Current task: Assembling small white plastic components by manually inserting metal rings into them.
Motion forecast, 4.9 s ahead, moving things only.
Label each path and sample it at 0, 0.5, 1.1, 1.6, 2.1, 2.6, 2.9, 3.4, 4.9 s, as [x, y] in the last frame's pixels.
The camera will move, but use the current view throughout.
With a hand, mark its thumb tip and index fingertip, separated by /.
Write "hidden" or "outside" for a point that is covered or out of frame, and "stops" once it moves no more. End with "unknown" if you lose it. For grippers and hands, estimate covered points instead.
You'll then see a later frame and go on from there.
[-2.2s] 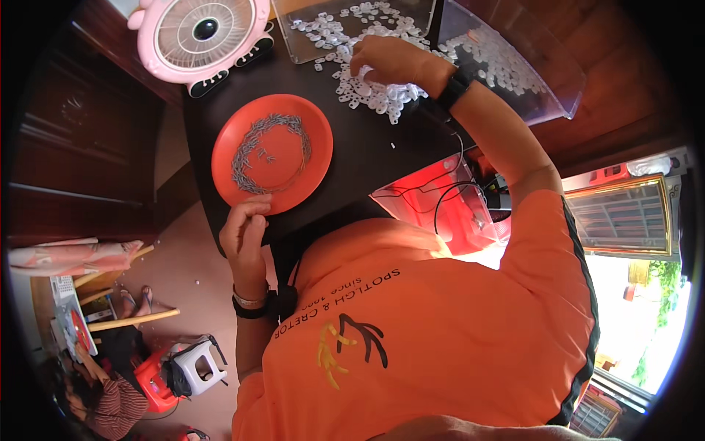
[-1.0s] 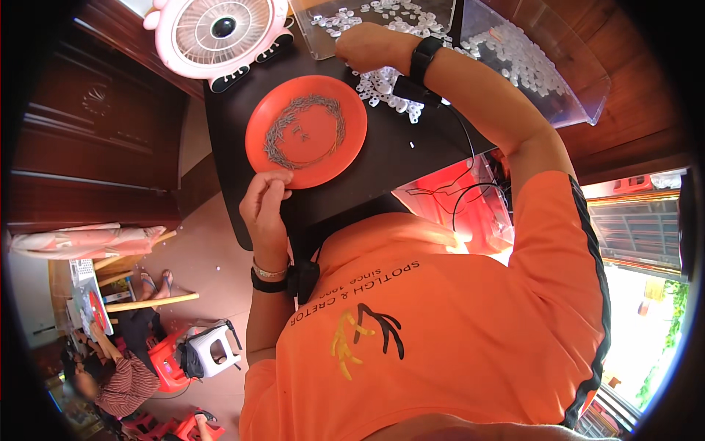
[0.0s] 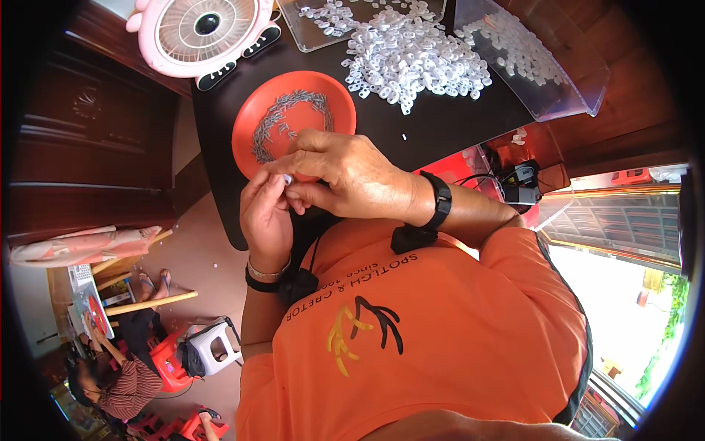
small white plastic clip: [287, 179] [281, 172] [282, 176] [265, 181] [268, 188] [269, 192] [272, 191] [278, 193] [296, 143]
left hand: [271, 172]/[294, 170] [271, 173]/[295, 176] [276, 179]/[295, 176] [258, 182]/[272, 188] [263, 188]/[273, 196] [264, 194]/[277, 198] [267, 193]/[281, 200] [274, 195]/[288, 198] [294, 143]/[294, 144]
right hand: [296, 192]/[278, 170] [297, 177]/[290, 163] [299, 185]/[293, 170] [323, 145]/[321, 137] [362, 73]/[355, 68] [336, 88]/[331, 81] [286, 126]/[281, 116] [287, 121]/[285, 112] [277, 119]/[286, 131]

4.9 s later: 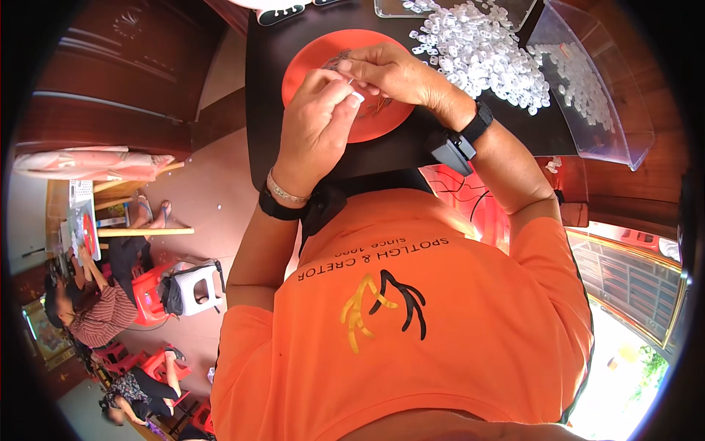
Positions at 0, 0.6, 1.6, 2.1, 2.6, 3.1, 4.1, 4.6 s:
small white plastic clip: [357, 97] [344, 89] [356, 96] [339, 88] [326, 74] [338, 81] [352, 104] [342, 88]
left hand: [357, 96]/[354, 98] [337, 85]/[347, 95] [354, 94]/[351, 99] [330, 83]/[345, 95] [316, 72]/[331, 83] [332, 79]/[344, 94] [350, 102]/[355, 114] [340, 89]/[352, 103]
right hand: [340, 69]/[344, 84] [341, 82]/[350, 94] [345, 80]/[347, 90] [344, 86]/[344, 84] [344, 84]/[345, 80] [342, 75]/[345, 78] [344, 96]/[349, 96] [347, 65]/[351, 79]

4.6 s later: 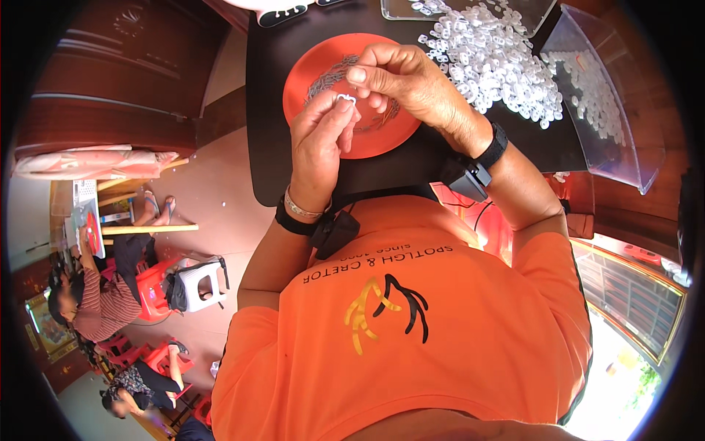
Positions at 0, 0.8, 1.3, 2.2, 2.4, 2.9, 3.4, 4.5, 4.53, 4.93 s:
small white plastic clip: [346, 99] [349, 101] [340, 103] [317, 120] [321, 121] [353, 122] [350, 128] [340, 135] stops
small metal pin: [355, 86] [350, 96] [339, 102] [321, 114] [324, 115] [356, 114] [353, 120] [344, 130] stops
white two-hole plastic shell: hidden hidden hidden hidden [474, 83] [395, 106] [360, 126] [350, 122] stops
left hand: [343, 101]/[356, 115] [348, 102]/[359, 115] [339, 105]/[347, 123] [314, 121]/[324, 139] [317, 123]/[323, 142] [345, 121]/[361, 138] [339, 128]/[356, 147] [335, 134]/[344, 151] [336, 134]/[344, 151] [342, 137]/[347, 156]
right hand: [351, 76]/[355, 90] [345, 87]/[350, 100] [341, 91]/[355, 99] [470, 95]/[473, 81] [473, 88]/[473, 76] [408, 110]/[396, 98] [369, 126]/[358, 120] stops

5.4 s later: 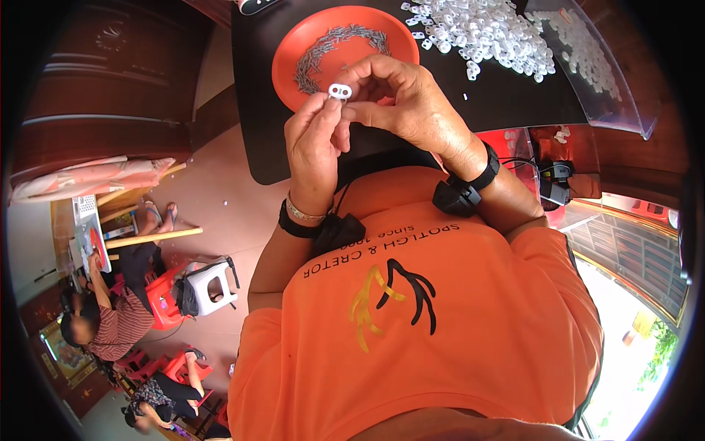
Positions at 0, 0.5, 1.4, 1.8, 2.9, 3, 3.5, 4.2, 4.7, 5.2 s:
white two-hole plastic shell: [340, 92] [349, 106] [359, 93] hidden hidden hidden hidden hidden hidden hidden
small white plastic clip: hidden hidden hidden hidden hidden hidden [343, 110] [337, 127] [333, 122] [334, 122]
left hand: [332, 98]/[347, 112] [331, 96]/[353, 109] [320, 99]/[354, 112] [315, 101]/[344, 107] [322, 109]/[348, 119] [326, 108]/[351, 120] [335, 105]/[357, 112] [331, 123]/[338, 141] [326, 120]/[337, 135] [327, 118]/[338, 134]
right hand: [348, 109]/[342, 92] [346, 121]/[339, 90] [378, 93]/[377, 78] unknown

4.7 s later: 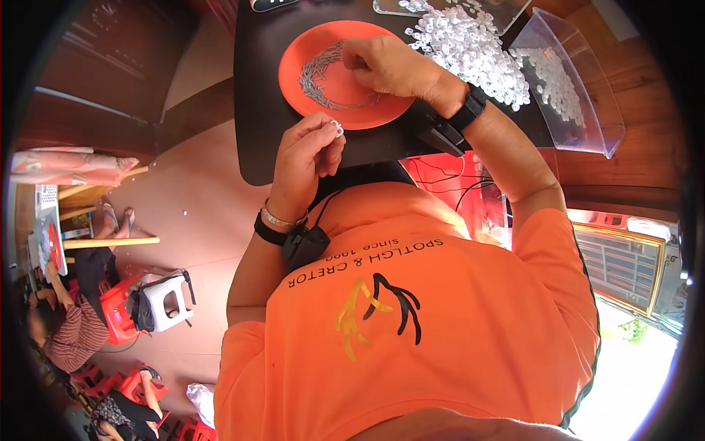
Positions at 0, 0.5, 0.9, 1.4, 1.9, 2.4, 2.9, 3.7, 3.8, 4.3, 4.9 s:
small white plastic clip: [337, 128] [338, 128] [332, 113] [342, 109] [342, 111] [333, 113] [325, 115] [347, 113] [355, 111] [347, 107] [340, 114]
small metal pin: hidden hidden hidden hidden [347, 104] [338, 106] [330, 108] [353, 107] [362, 106] [353, 101] [347, 108]
white two-hole plastic shell: hidden hidden hidden hidden hidden hidden hidden [442, 55] [436, 54] [359, 110] [355, 97]
left hand: [331, 124]/[339, 141] [332, 123]/[339, 140] [327, 113]/[338, 129] [340, 110]/[347, 125] [339, 110]/[348, 125] [342, 111]/[349, 128] [318, 112]/[327, 127] [340, 111]/[348, 127] [351, 108]/[360, 123] [335, 104]/[348, 122] [337, 107]/[350, 121]
right hand: [360, 74]/[354, 64] [356, 73]/[359, 72] [347, 68]/[360, 79] [345, 95]/[349, 109] [345, 92]/[351, 105] [341, 97]/[353, 103] [437, 54]/[438, 50] [448, 54]/[443, 48] [439, 57]/[432, 47] [367, 115]/[363, 108] [363, 98]/[353, 91]

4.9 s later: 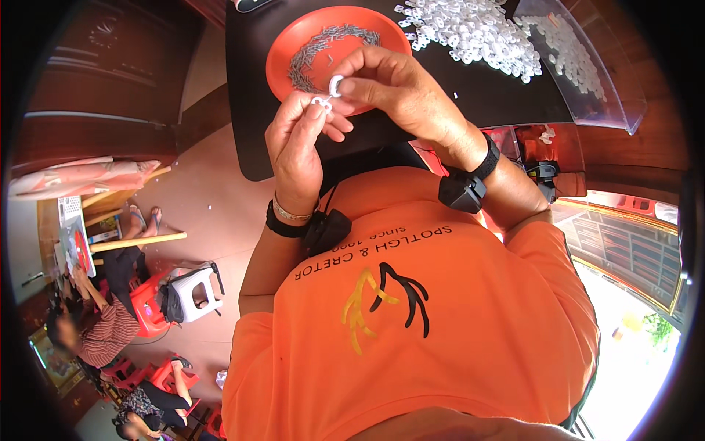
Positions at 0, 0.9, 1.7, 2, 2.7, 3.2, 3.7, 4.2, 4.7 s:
white two-hole plastic shell: [335, 86] [333, 89] [334, 108] [335, 106] [329, 108] hidden hidden hidden hidden
small white plastic clip: hidden hidden hidden hidden hidden hidden hidden [411, 38] [362, 85]
left hand: [315, 99]/[333, 110] [320, 101]/[324, 118] [322, 97]/[340, 113] [313, 96]/[334, 102] [309, 103]/[332, 116] [302, 106]/[323, 105] [322, 104]/[342, 109] [321, 107]/[341, 112] [346, 83]/[362, 96]
right hand: [343, 85]/[333, 80] [343, 90]/[332, 81] [343, 106]/[331, 96] [333, 117]/[324, 92] [328, 119]/[325, 99] outside [432, 26]/[423, 16] [418, 38]/[412, 30] [365, 68]/[354, 61]

